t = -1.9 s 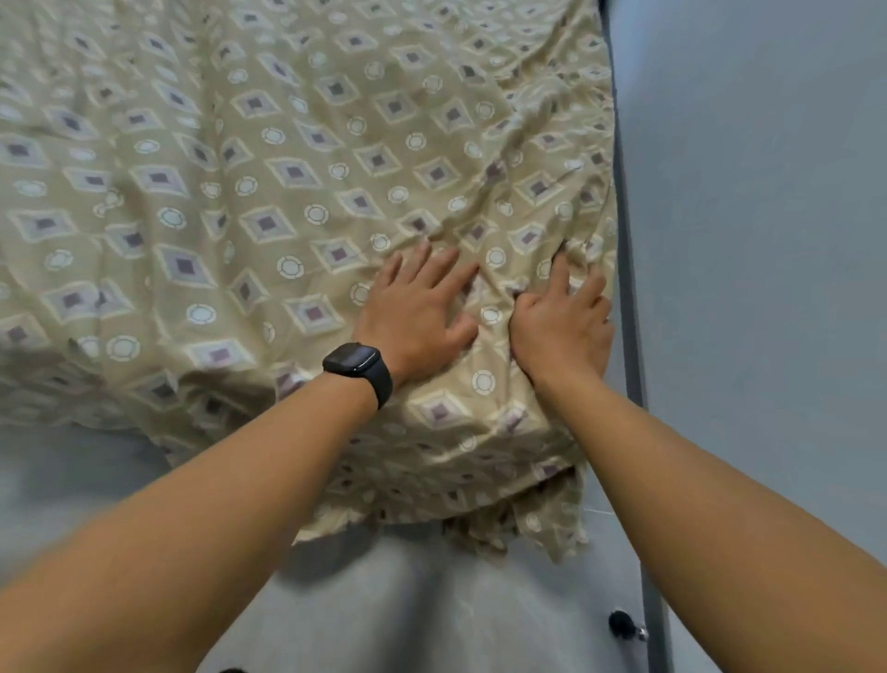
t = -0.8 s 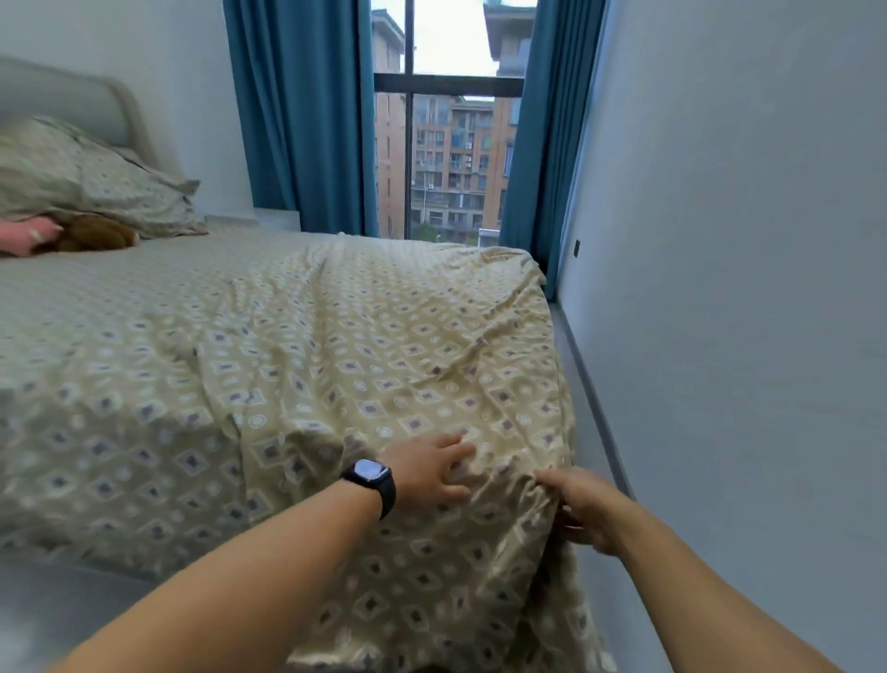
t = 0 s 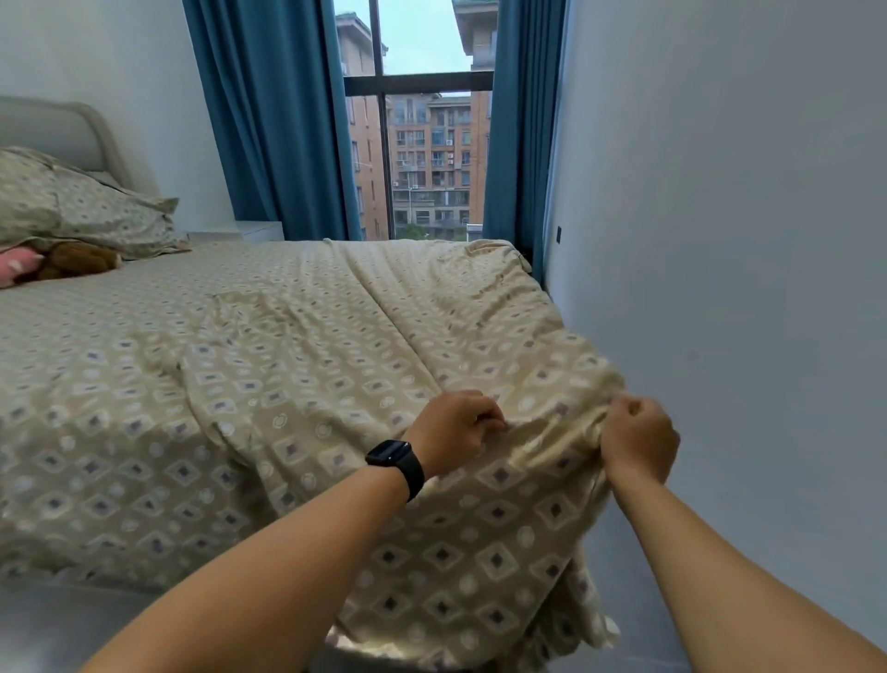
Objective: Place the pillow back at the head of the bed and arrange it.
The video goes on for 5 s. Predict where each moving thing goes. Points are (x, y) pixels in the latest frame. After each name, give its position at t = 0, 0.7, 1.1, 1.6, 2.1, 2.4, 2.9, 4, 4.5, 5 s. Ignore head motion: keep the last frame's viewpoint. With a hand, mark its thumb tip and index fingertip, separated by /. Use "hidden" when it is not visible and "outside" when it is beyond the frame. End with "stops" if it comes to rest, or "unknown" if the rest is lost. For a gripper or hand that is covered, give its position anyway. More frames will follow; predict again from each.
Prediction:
beige diamond-patterned bed cover: (388, 368) (387, 373) (400, 381) (380, 386) (367, 382) (372, 376) (363, 384) (374, 378) (368, 379) (366, 376)
left hand: (495, 422)/(499, 427) (541, 421)/(537, 426) (532, 437)/(534, 426) (324, 430)/(327, 426) (316, 436)/(319, 438) (326, 425)/(333, 428) (448, 447)/(438, 444) (502, 449)/(504, 445) (505, 470)/(533, 432) (502, 450)/(500, 454)
right hand: (626, 408)/(616, 424) (618, 434)/(604, 432) (689, 489)/(705, 493) (490, 477)/(491, 452) (513, 441)/(504, 449) (503, 458)/(506, 447) (508, 437)/(514, 442) (568, 468)/(576, 474) (626, 428)/(620, 433) (621, 460)/(624, 455)

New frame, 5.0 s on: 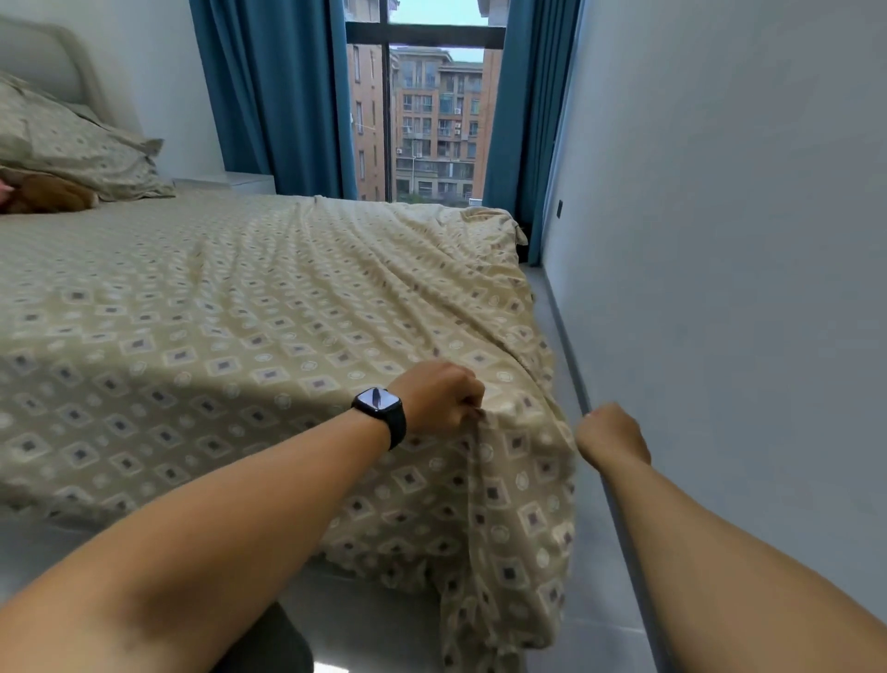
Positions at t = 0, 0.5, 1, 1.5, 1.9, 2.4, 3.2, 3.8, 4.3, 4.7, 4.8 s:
beige diamond-patterned bed cover: (333, 319) (332, 317) (321, 313) (316, 308) (315, 307) (336, 320) (339, 321) (368, 306) stops
left hand: (471, 405)/(468, 409) (463, 406)/(460, 391) (401, 414)/(417, 397) (434, 405)/(434, 384) (369, 376)/(360, 383) (400, 434)/(395, 433) (411, 423)/(408, 424) (464, 327)/(451, 343) outside outside outside
right hand: (593, 424)/(597, 421) (498, 430)/(495, 434) (487, 425)/(492, 441) (481, 386)/(492, 393) (446, 445)/(456, 446) (498, 433)/(517, 439) (527, 458)/(531, 459) (533, 323)/(534, 336) outside outside outside

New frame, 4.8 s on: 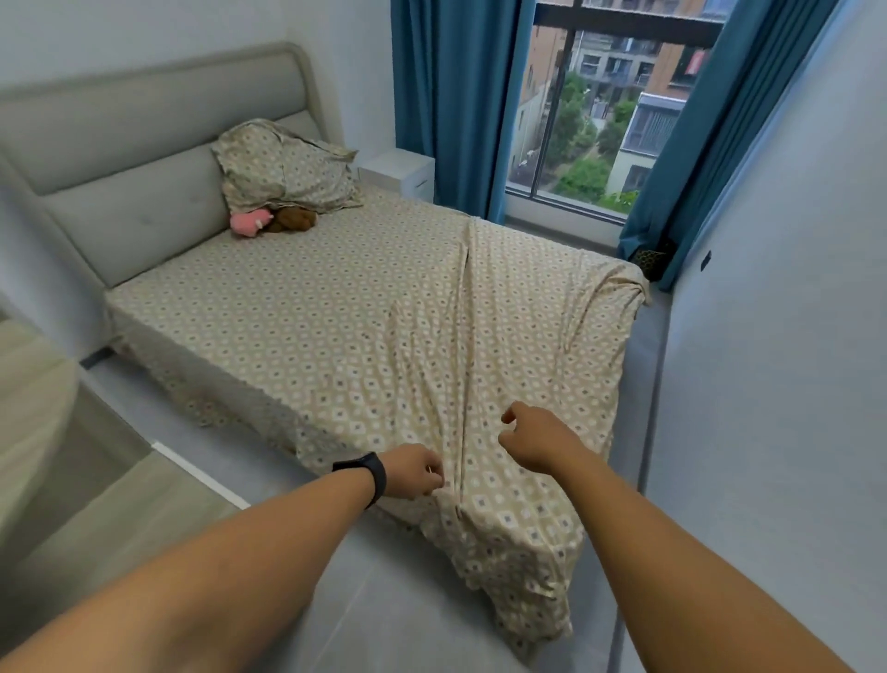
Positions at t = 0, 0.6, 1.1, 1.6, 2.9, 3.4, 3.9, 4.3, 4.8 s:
beige diamond-patterned bed cover: (485, 375) (485, 375) (485, 375) (482, 363) (468, 363) (457, 372) (467, 369) (478, 350) (478, 350)
left hand: (441, 476)/(438, 487) (359, 396)/(361, 407) (320, 373)/(315, 381) (330, 383)/(327, 386) (279, 383)/(276, 395) (269, 395)/(272, 400) (282, 384)/(277, 383) (415, 359)/(411, 367) (515, 317)/(521, 322)
right hand: (503, 429)/(505, 413) (419, 365)/(422, 362) (389, 337)/(389, 343) (374, 359)/(374, 360) (347, 362)/(345, 367) (342, 361)/(340, 364) (353, 357)/(352, 359) (440, 329)/(439, 331) (550, 316)/(544, 316)

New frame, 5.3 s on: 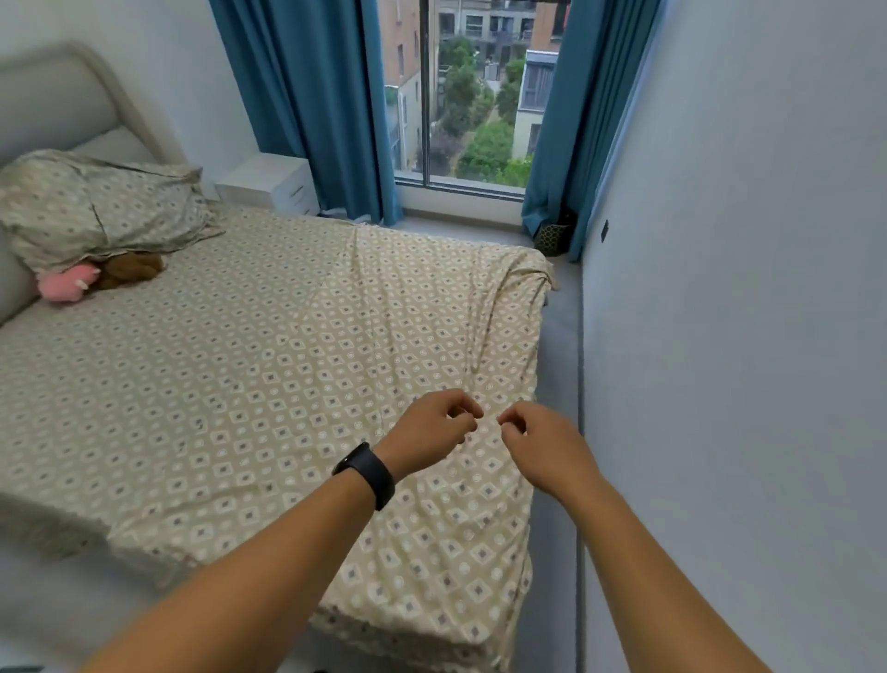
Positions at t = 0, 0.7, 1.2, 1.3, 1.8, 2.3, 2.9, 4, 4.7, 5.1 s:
beige diamond-patterned bed cover: (381, 389) (381, 389) (381, 389) (381, 389) (381, 389) (381, 389) (381, 389) (381, 389) (465, 257) (463, 282)
left hand: (473, 418)/(483, 417) (470, 380)/(480, 378) (446, 328)/(452, 324) (454, 325)/(460, 321) (495, 300)/(498, 300) (497, 231)/(500, 232) (514, 169)/(516, 171) (508, 169)/(510, 172) (541, 246)/(545, 257) (537, 283)/(540, 285)
right hand: (508, 420)/(498, 421) (492, 360)/(484, 364) (447, 303)/(438, 310) (449, 300)/(441, 307) (477, 274)/(470, 282) (479, 212)/(470, 219) (511, 162)/(504, 165) (508, 154)/(504, 161) (519, 230)/(510, 232) (510, 264)/(509, 266)

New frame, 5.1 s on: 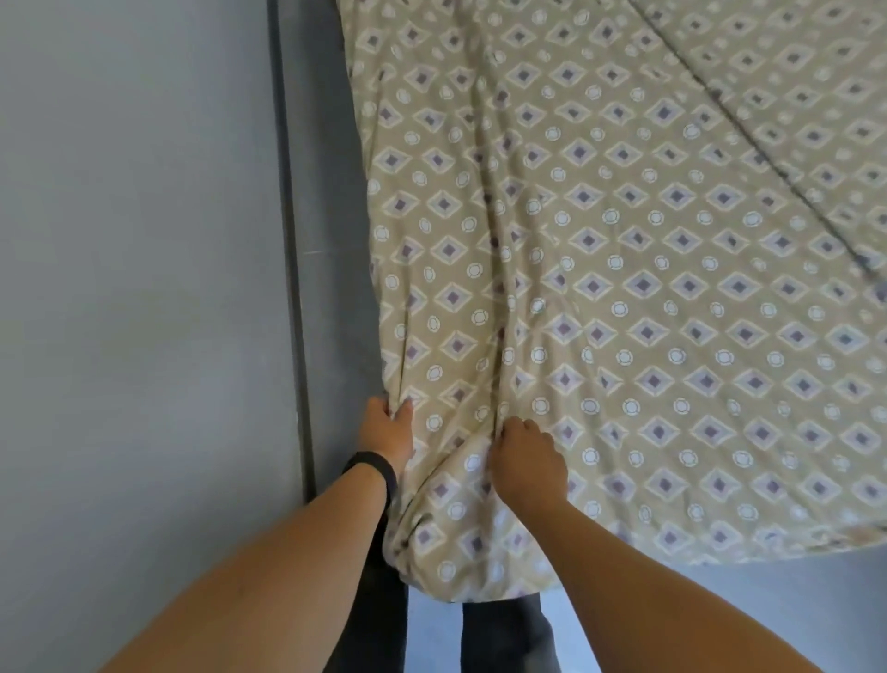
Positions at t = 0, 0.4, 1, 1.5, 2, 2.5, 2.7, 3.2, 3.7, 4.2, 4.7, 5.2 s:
beige diamond-patterned bed cover: (610, 222) (589, 185) (597, 186) (600, 211) (615, 200) (624, 227) (616, 226) (618, 232) (611, 247) (645, 196) stops
left hand: (409, 397)/(400, 408) (323, 439)/(323, 449) (425, 456)/(409, 450) (396, 517)/(389, 523) (323, 560)/(308, 568) (444, 547)/(429, 563) (421, 564)/(406, 591) (399, 617)/(387, 641) (403, 635)/(392, 646) outside unknown
right hand: (504, 436)/(505, 438) (475, 452)/(483, 464) (454, 475)/(476, 465) (535, 589)/(517, 547) (459, 616)/(450, 559) (499, 537)/(505, 557) (511, 567)/(520, 566) (513, 656)/(495, 661) outside/(507, 658) outside unknown

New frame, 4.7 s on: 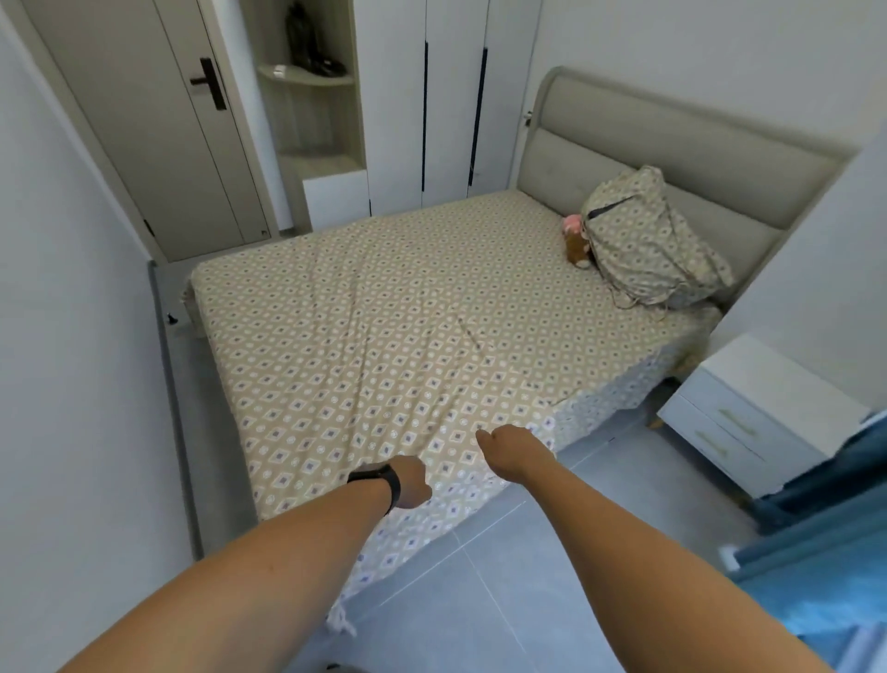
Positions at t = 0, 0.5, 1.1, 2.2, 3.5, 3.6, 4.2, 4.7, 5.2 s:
beige diamond-patterned bed cover: (360, 361) (360, 361) (360, 361) (408, 402) (492, 376) (498, 377) (632, 282) stops
left hand: (421, 485)/(402, 494) (510, 402)/(498, 411) (502, 349)/(501, 347) (561, 427)/(547, 434) (620, 450)/(618, 451) (625, 453)/(617, 453) (686, 394)/(678, 399) (669, 315)/(676, 313) (726, 292)/(729, 296)
right hand: (483, 429)/(496, 450) (541, 383)/(553, 401) (546, 337)/(554, 347) (556, 401)/(562, 405) (605, 436)/(604, 440) (612, 439)/(613, 441) (671, 364)/(658, 364) (662, 313)/(648, 317) (753, 296)/(743, 300)

